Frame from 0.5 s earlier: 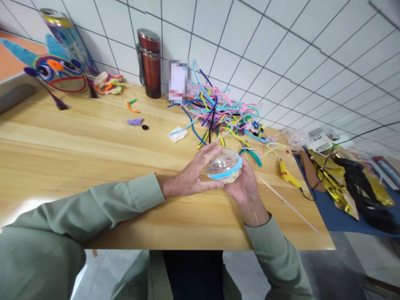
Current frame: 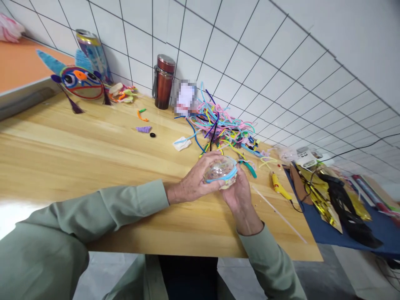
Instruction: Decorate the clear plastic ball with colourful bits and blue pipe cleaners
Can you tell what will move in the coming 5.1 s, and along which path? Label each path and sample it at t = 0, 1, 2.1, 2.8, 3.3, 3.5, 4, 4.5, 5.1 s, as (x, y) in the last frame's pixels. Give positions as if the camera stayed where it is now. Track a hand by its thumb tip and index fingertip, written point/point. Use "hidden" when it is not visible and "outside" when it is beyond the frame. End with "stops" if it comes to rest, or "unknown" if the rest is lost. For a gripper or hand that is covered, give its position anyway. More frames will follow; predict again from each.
clear plastic ball with blue pipe cleaner: (221, 172) (212, 173) (221, 172) (224, 171) (226, 171) (226, 171) (227, 171) (219, 171) (216, 173)
left hand: (223, 184)/(225, 160) (216, 174)/(215, 161) (219, 188)/(222, 156) (220, 192)/(222, 155) (218, 191)/(219, 153) (218, 187)/(219, 152) (221, 186)/(220, 152) (223, 186)/(221, 154) (220, 185)/(221, 160)
right hand: (234, 161)/(226, 160) (223, 167)/(220, 166) (234, 162)/(225, 160) (238, 161)/(227, 158) (240, 160)/(228, 157) (241, 160)/(228, 158) (241, 162)/(229, 159) (226, 171)/(228, 160) (225, 170)/(225, 162)

